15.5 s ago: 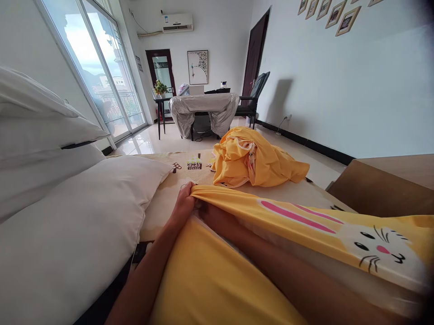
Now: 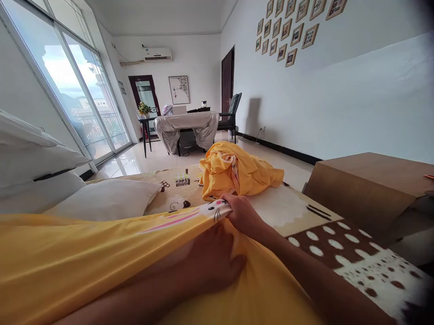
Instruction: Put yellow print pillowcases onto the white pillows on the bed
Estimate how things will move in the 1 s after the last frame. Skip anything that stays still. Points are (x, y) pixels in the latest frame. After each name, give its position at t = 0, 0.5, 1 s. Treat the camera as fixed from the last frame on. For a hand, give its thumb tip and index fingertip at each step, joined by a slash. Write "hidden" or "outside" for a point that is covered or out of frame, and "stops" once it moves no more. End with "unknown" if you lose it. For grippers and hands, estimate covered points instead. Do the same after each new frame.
yellow rabbit-print pillowcase: (156, 253) (162, 245) (168, 248)
left hand: (245, 256)/(236, 237) (242, 246)/(231, 235) (247, 245)/(231, 247)
right hand: (226, 211)/(223, 210) (219, 214)/(213, 206) (233, 211)/(226, 207)

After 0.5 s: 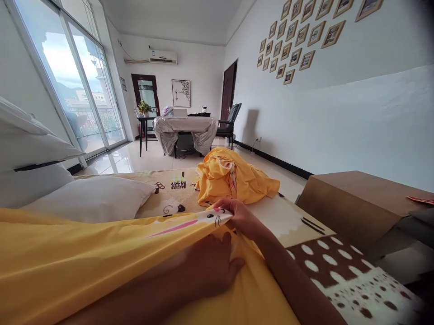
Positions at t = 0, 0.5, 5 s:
yellow rabbit-print pillowcase: (156, 253) (162, 256) (167, 259)
left hand: (242, 258)/(229, 245) (247, 257)/(228, 258) (224, 239)/(234, 226)
right hand: (220, 221)/(213, 213) (232, 219)/(225, 214) (232, 219)/(225, 211)

